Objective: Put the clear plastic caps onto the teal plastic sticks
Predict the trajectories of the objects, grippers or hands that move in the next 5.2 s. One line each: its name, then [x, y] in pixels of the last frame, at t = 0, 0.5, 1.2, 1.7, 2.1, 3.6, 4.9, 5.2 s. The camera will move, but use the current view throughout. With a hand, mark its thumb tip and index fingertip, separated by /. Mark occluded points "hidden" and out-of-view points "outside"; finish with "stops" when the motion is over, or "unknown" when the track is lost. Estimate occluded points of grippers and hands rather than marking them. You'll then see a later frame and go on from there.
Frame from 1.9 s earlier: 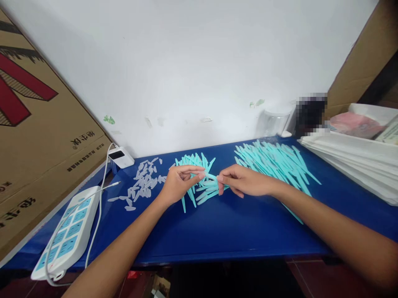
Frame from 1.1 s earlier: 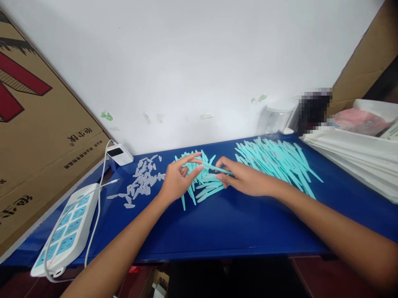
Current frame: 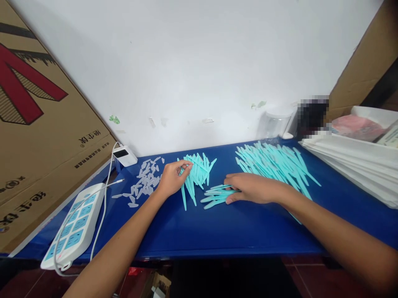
bundle of capped teal sticks: [221, 195] [219, 177] [216, 187] hidden hidden hidden hidden hidden
teal plastic stick: hidden hidden hidden hidden hidden hidden [217, 170] [209, 166]
left hand: [192, 167]/[193, 166] [192, 166]/[193, 165] [215, 166]/[228, 168] [251, 167]/[257, 164] [248, 159]/[264, 167] [192, 165]/[197, 161] [190, 159]/[192, 155] [191, 160]/[190, 155]
right hand: [224, 203]/[233, 196] [222, 186]/[232, 186] [206, 198]/[201, 188] [216, 187]/[211, 181] [219, 185]/[210, 173] unknown

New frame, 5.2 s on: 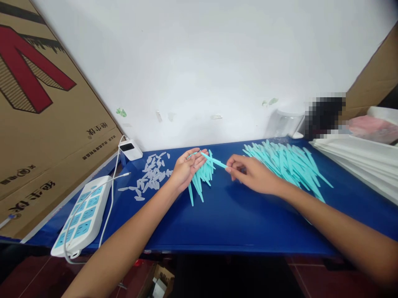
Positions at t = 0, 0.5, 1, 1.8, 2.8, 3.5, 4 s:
teal plastic stick: [218, 162] [219, 171] [219, 169] [222, 159] [219, 165] [226, 158] hidden
left hand: [199, 156]/[198, 150] [197, 157]/[198, 151] [197, 158]/[201, 153] [198, 158]/[201, 153] [207, 160]/[213, 153] [208, 156]/[213, 154] [191, 153]/[192, 151]
right hand: [228, 169]/[229, 172] [228, 174]/[227, 177] [228, 172]/[227, 174] [234, 162]/[225, 159] [228, 169]/[219, 165] [237, 159]/[229, 158] [269, 153]/[273, 157]

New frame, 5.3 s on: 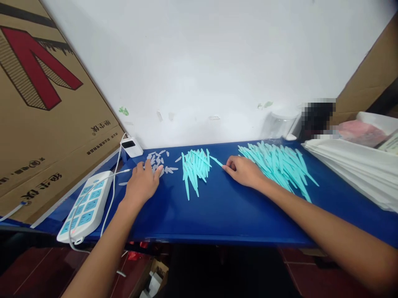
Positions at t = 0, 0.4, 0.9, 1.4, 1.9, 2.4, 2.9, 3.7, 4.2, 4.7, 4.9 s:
teal plastic stick: [221, 165] [222, 165] [222, 165] [221, 165] [221, 165] [220, 154] hidden hidden hidden hidden hidden
handful of clear plastic caps: hidden hidden [153, 171] [155, 165] [155, 167] [176, 150] [177, 155] [177, 156] [177, 156] [186, 160] [187, 162]
bunch of teal plastic sticks: hidden hidden hidden hidden hidden hidden [203, 163] [223, 155] [230, 151] [226, 160] [226, 162]
left hand: [162, 168]/[150, 162] [156, 179]/[132, 171] [170, 173]/[155, 160] [165, 166]/[162, 168] [163, 161]/[160, 167] [182, 135]/[179, 145] [182, 141]/[180, 150] [183, 141]/[180, 150] [184, 142]/[181, 151] [193, 146]/[189, 156] [197, 149]/[193, 159]
right hand: [224, 167]/[230, 170] [223, 166]/[229, 169] [223, 166]/[228, 169] [223, 166]/[228, 169] [222, 167]/[227, 168] [223, 164]/[225, 159] [197, 160]/[206, 161] [221, 154]/[223, 155] [224, 151]/[229, 149] [215, 155]/[218, 161] [213, 155]/[217, 166]

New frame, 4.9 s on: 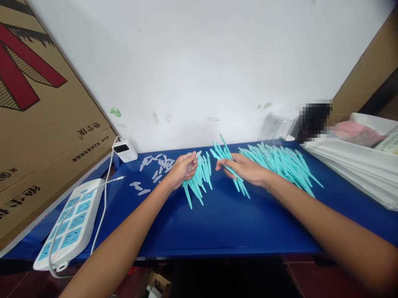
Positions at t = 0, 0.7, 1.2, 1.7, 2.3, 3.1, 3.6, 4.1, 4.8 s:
handful of clear plastic caps: [189, 167] [191, 172] [187, 172] [187, 173] [188, 174] [190, 173] [194, 173] stops
bunch of teal plastic sticks: [231, 166] [242, 164] [241, 157] [237, 161] [237, 163] [250, 148] [261, 141] [233, 159] [232, 160]
left hand: [199, 152]/[195, 163] [204, 159]/[195, 171] [200, 163]/[191, 169] [201, 167]/[192, 170] [203, 168]/[194, 172] [203, 159]/[196, 170] [206, 164]/[202, 171] [205, 166]/[205, 170] [208, 159]/[205, 164]
right hand: [217, 159]/[222, 171] [224, 164]/[225, 174] [225, 166]/[235, 172] [226, 171]/[236, 175] [224, 172]/[236, 176] [238, 151]/[248, 160] [252, 145]/[263, 151] [224, 162]/[230, 166] [224, 165]/[225, 172]

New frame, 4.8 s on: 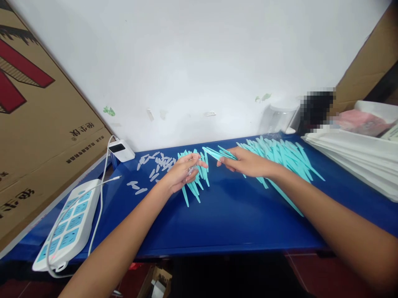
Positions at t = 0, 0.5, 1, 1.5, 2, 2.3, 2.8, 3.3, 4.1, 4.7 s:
bunch of teal plastic sticks: [228, 156] [223, 162] [221, 163] [220, 162] [216, 163] [220, 158] [221, 157] [220, 157] [219, 156] [218, 160]
left hand: [202, 156]/[200, 161] [197, 152]/[193, 157] [199, 150]/[196, 157] [202, 152]/[199, 160] [200, 150]/[197, 160] [197, 147]/[194, 158] [196, 148]/[198, 159] [202, 153]/[204, 158] [203, 155]/[205, 150] [208, 161]/[207, 169]
right hand: [219, 161]/[220, 168] [217, 168]/[227, 172] [216, 169]/[228, 174] [213, 168]/[214, 171] [209, 165]/[210, 168] [211, 161]/[216, 167] [211, 160]/[220, 165] [212, 159]/[217, 165] [216, 162]/[219, 170] [214, 169]/[217, 167]

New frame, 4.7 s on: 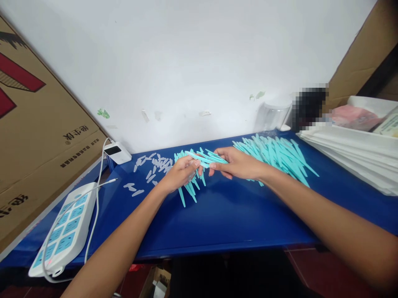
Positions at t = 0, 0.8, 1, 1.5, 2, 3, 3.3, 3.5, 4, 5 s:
handful of clear plastic caps: [191, 172] [188, 169] [184, 166] [188, 168] [190, 170] [189, 168] [187, 167] [184, 167] [183, 167] [187, 169]
bunch of teal plastic sticks: [213, 160] [214, 158] [214, 160] [213, 161] [214, 164] [220, 166] [220, 164] [242, 141] [254, 135] [224, 154]
left hand: [203, 161]/[203, 169] [197, 156]/[196, 163] [192, 151]/[190, 158] [197, 155]/[193, 162] [202, 162]/[197, 173] [199, 162]/[192, 173] [198, 157]/[194, 169] [191, 149]/[192, 164] [187, 160]/[192, 160] [198, 158]/[202, 162]
right hand: [209, 169]/[212, 167] [209, 166]/[216, 165] [210, 168]/[216, 168] [208, 169]/[214, 169] [206, 170]/[211, 168] [213, 173]/[227, 175] [215, 174]/[227, 177] [236, 153]/[250, 157] [246, 138]/[253, 138] [214, 159]/[222, 165]

